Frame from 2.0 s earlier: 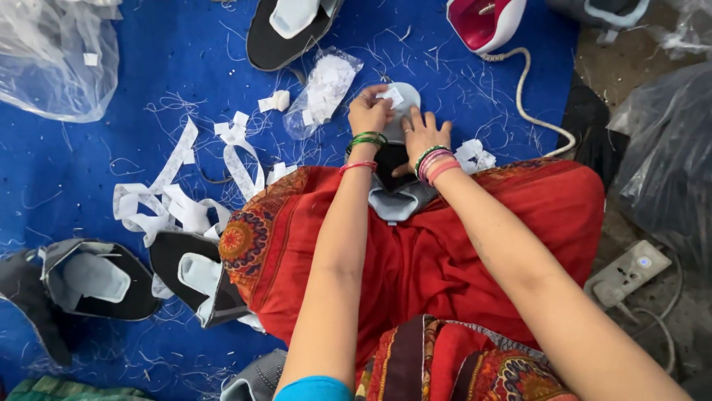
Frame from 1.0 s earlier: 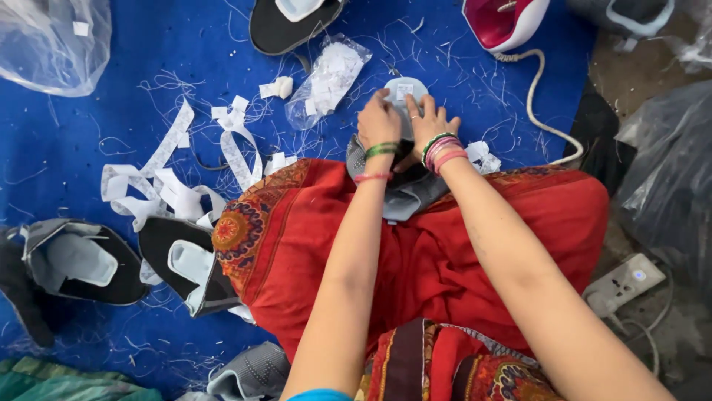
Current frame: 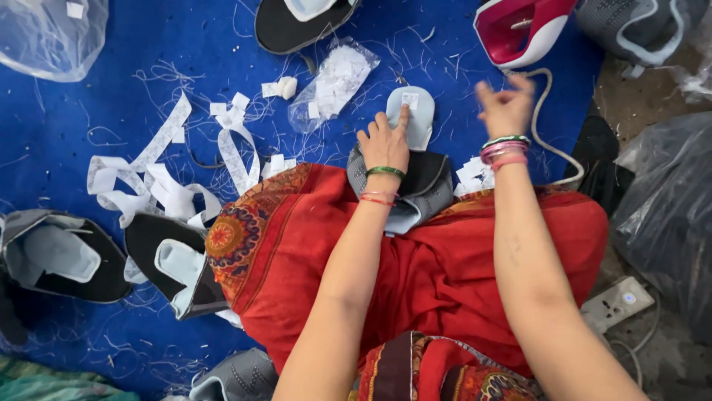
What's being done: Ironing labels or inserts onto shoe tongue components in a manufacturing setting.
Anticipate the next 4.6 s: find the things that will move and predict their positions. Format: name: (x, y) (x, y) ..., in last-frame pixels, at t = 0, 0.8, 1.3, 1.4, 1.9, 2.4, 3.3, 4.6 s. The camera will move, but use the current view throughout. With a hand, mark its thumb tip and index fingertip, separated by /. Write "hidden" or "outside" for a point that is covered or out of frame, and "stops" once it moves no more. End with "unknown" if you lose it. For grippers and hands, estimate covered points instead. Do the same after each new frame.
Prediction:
pink and white electric iron: (523, 28) (461, 97) (460, 99) (452, 94) (478, 76) (485, 52) (521, 33) (521, 33)
small white label: (409, 100) (409, 100) (409, 100) (409, 100) (409, 100) (409, 100) (409, 100) (426, 104)
left hand: (396, 131)/(405, 106) (398, 134)/(403, 109) (436, 153)/(414, 122) (439, 155)/(416, 123) (426, 147)/(420, 127) (425, 148)/(419, 130) (420, 152)/(409, 127) (425, 158)/(413, 130)
right hand: (467, 94)/(494, 80) (420, 115)/(443, 88) (427, 104)/(458, 75) (425, 107)/(455, 77) (439, 96)/(464, 69) (467, 66)/(512, 41) (492, 91)/(508, 86) (433, 104)/(439, 91)

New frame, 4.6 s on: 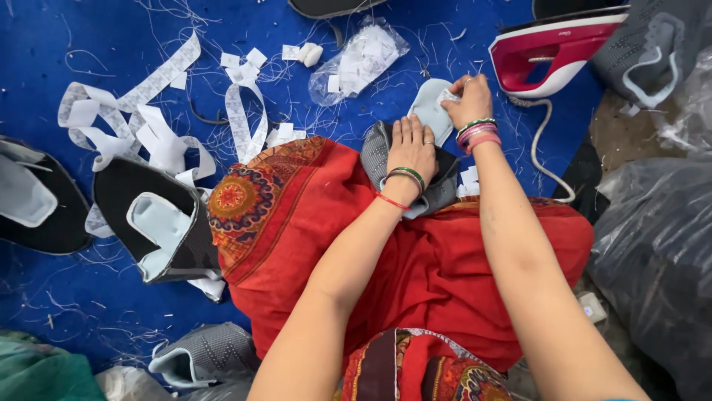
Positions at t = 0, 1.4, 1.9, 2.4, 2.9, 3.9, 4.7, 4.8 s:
pink and white electric iron: (551, 56) (551, 56) (551, 56) (551, 56) (511, 58) (477, 98) (473, 105) (483, 114)
left hand: (429, 152)/(423, 122) (443, 125)/(432, 93) (442, 125)/(433, 92) (439, 129)/(434, 93) (438, 128)/(435, 95) (455, 188)/(431, 121) stops
right hand: (445, 100)/(454, 89) (445, 87)/(447, 82) (448, 91)/(455, 84) (468, 106)/(480, 93) (518, 52)/(534, 45) (457, 90)/(488, 83) (453, 94)/(486, 86) (452, 105)/(481, 97)

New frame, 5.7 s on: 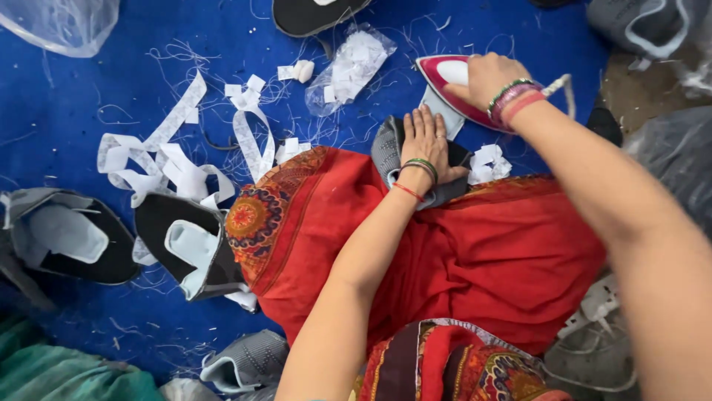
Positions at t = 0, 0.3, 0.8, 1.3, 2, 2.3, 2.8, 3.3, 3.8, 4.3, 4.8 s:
pink and white electric iron: (473, 91) (473, 58) (511, 22) (509, 28) (509, 28) (509, 28) (509, 28) (509, 28) (509, 28) (513, 39) (534, 61)
gray shoe upper with pale blue tongue: (423, 154) (422, 152) (422, 153) (418, 156) (420, 154) (434, 153) (443, 153) (413, 144) (410, 147) (409, 95) hidden
small white label: (444, 83) (444, 83) (444, 83) (445, 90) (441, 86) (439, 85) (437, 83) (437, 83) (430, 91) hidden hidden
left hand: (464, 175)/(433, 113) (461, 175)/(432, 115) (459, 176)/(432, 116) (460, 173)/(431, 114) (443, 162)/(439, 118) (444, 154)/(438, 111) (463, 166)/(440, 108) (445, 157)/(429, 111) (450, 169)/(427, 108) (423, 66)/(420, 50) unknown
right hand: (443, 84)/(476, 72) (450, 70)/(481, 51) (515, 33)/(535, 18) (442, 94)/(449, 83) (442, 148)/(440, 133) (460, 193)/(463, 179) (445, 211)/(444, 203) (440, 186)/(441, 187) (436, 94)/(445, 84) (525, 25)/(546, 10) (605, 12)/(566, 29)

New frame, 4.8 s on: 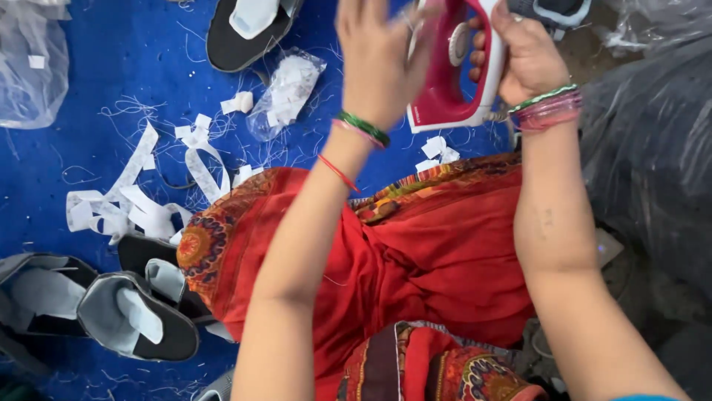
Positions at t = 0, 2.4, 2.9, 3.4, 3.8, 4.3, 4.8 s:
gray shoe upper with pale blue tongue: (136, 317) (136, 317) (136, 317) (126, 310) (90, 313) (30, 313) (338, 146)

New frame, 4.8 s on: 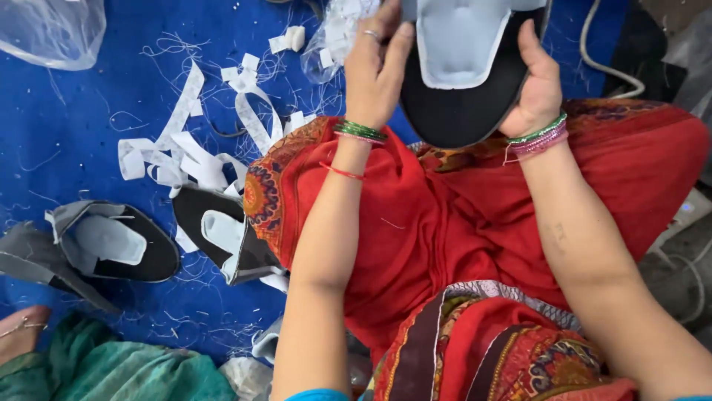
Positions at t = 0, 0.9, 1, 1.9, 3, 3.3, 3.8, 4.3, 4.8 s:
gray shoe upper with pale blue tongue: (467, 61) (433, 79) (433, 75) (398, 105) (407, 96) (404, 102) (408, 107) (414, 107) (414, 99)
small white label: hidden hidden hidden hidden (383, 27) (413, 26) (419, 26) (420, 39) (420, 39)
left hand: (401, 33)/(397, 4) (332, 54)/(335, 49) (346, 47)/(339, 42) (290, 12)/(287, 7) (393, 29)/(394, 25) (408, 43)/(409, 40) (412, 47)/(409, 43) (408, 74)/(417, 45) (412, 66)/(421, 37)
right hand: (529, 21)/(482, 10) (428, 113)/(414, 79) (430, 107)/(412, 74) (418, 94)/(407, 64) (410, 103)/(425, 51) (409, 116)/(425, 57) (414, 118)/(424, 49) (444, 106)/(445, 46) outside

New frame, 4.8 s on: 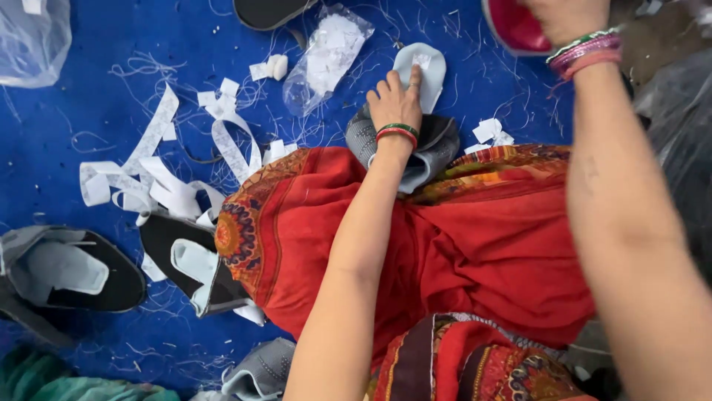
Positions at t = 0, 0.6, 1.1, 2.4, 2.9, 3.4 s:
pink and white electric iron: (523, 22) (475, 59) (463, 71) (465, 87) hidden hidden
gray shoe upper with pale blue tongue: (408, 128) (408, 134) (415, 140) (411, 146) (411, 139) (410, 139)
left hand: (404, 91)/(413, 63) (454, 144)/(431, 109) (452, 164)/(443, 125) (450, 171)/(441, 131) (448, 169)/(439, 130) (445, 169)/(435, 129)
right hand: (523, 8)/(528, 3) (440, 60)/(464, 17) (435, 70)/(463, 39) (439, 95)/(462, 57) unknown

